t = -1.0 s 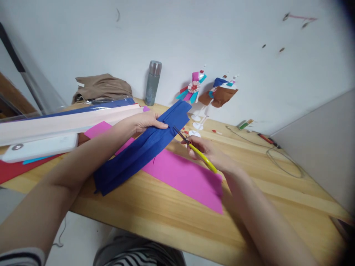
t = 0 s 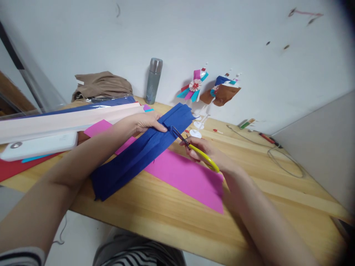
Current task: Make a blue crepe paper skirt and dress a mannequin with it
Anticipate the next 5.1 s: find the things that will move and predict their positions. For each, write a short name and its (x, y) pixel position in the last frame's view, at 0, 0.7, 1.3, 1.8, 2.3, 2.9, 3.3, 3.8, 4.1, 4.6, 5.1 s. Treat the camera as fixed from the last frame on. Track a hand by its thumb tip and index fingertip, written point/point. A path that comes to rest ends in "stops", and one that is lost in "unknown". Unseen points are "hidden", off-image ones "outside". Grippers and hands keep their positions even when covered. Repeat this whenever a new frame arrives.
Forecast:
long blue crepe paper sheet: (143, 151) (143, 156) (143, 159) stops
left hand: (166, 134)/(171, 130) (167, 138)/(170, 134) (165, 137)/(173, 131) (168, 140)/(180, 134) (167, 142)/(181, 135) (169, 142)/(183, 134) (168, 143)/(185, 133) (167, 145)/(184, 134) (169, 143)/(184, 134) stops
right hand: (183, 154)/(184, 150) (184, 155)/(179, 154) (189, 150)/(183, 158) (187, 152)/(185, 158) (189, 153)/(188, 157) (186, 155)/(187, 157) (188, 156)/(186, 158) (190, 156)/(187, 159) (189, 156)/(188, 159) stops

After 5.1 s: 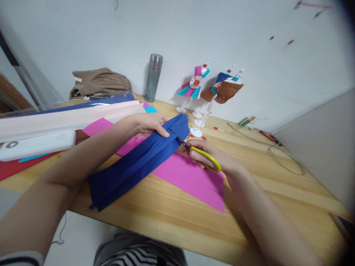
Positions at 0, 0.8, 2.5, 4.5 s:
long blue crepe paper sheet: (142, 160) (143, 161) (139, 159) (161, 155)
red and yellow handled scissors: (196, 151) hidden (196, 171) (190, 179)
left hand: (170, 141)/(185, 131) (172, 142)/(185, 134) (166, 139)/(169, 135) (187, 139)/(188, 136)

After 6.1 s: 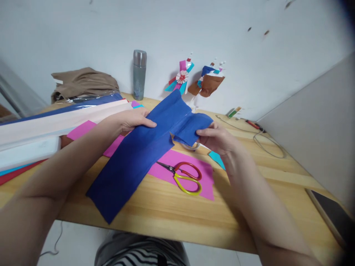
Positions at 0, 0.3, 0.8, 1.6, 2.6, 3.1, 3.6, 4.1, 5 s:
long blue crepe paper sheet: (144, 147) (145, 149) (147, 153) (146, 149) (146, 151) (156, 158) (154, 158) (154, 158) (142, 141)
left hand: (158, 130)/(160, 127) (159, 130)/(162, 128) (160, 131)/(165, 128) (158, 128)/(163, 123) (158, 128)/(164, 124) (161, 132)/(169, 126) (169, 133)/(172, 129) (174, 129)/(174, 131) (162, 121)/(162, 121)
right hand: (193, 134)/(193, 125) (193, 132)/(197, 119) (191, 131)/(193, 122) (194, 130)/(194, 118) (198, 131)/(202, 130) (200, 130)/(199, 127) (170, 137)/(174, 143) (167, 140)/(170, 133) (172, 146)/(175, 147)

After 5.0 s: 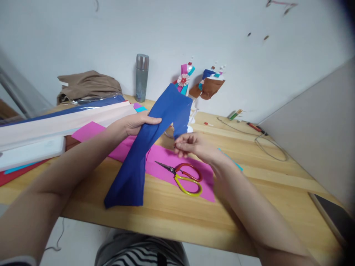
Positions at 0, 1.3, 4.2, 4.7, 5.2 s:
long blue crepe paper sheet: (144, 142) (134, 113) (147, 127) stops
red and yellow handled scissors: (180, 175) (185, 152) (206, 151) stops
left hand: (163, 123)/(164, 122) (150, 108)/(138, 111) (154, 128)/(150, 131) stops
right hand: (173, 147)/(177, 148) (193, 154)/(183, 151) (197, 155)/(190, 150) (193, 162)/(193, 151) (193, 156)/(189, 149)

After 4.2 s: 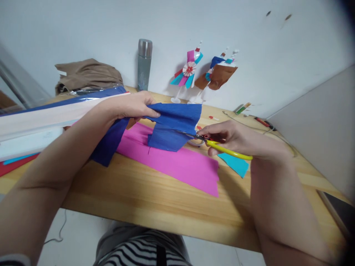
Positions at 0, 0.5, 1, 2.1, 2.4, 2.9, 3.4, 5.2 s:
long blue crepe paper sheet: (149, 118) (150, 118) (149, 118) (151, 120) (151, 121) (151, 122) (152, 123) (155, 125)
red and yellow handled scissors: (214, 144) (213, 146) (212, 145) (211, 143) (210, 143) (208, 144) (206, 145) (199, 145)
left hand: (157, 119)/(152, 122) (158, 120)/(153, 122) (157, 119)/(153, 121) (159, 119)/(151, 120) (161, 119)/(152, 122) (163, 122)/(156, 123) (163, 125)/(159, 125) (163, 126)/(158, 128)
right hand: (203, 149)/(195, 143) (199, 155)/(198, 144) (198, 149)/(194, 143) (198, 156)/(193, 145) (198, 156)/(195, 148) unknown

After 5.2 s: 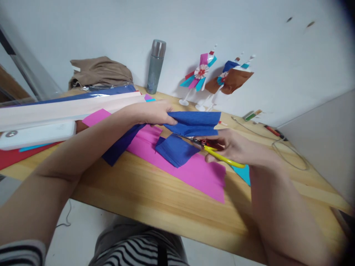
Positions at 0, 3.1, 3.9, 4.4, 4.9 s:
long blue crepe paper sheet: (165, 125) (147, 57) (120, 85) (115, 90) (104, 87)
red and yellow handled scissors: (210, 149) (203, 139) (195, 169) (182, 182) (181, 181)
left hand: (173, 127)/(168, 128) (156, 47)/(165, 68) unknown
right hand: (200, 163)/(185, 143) (191, 150)/(191, 138) (186, 181)/(188, 170) (188, 187)/(180, 179) unknown

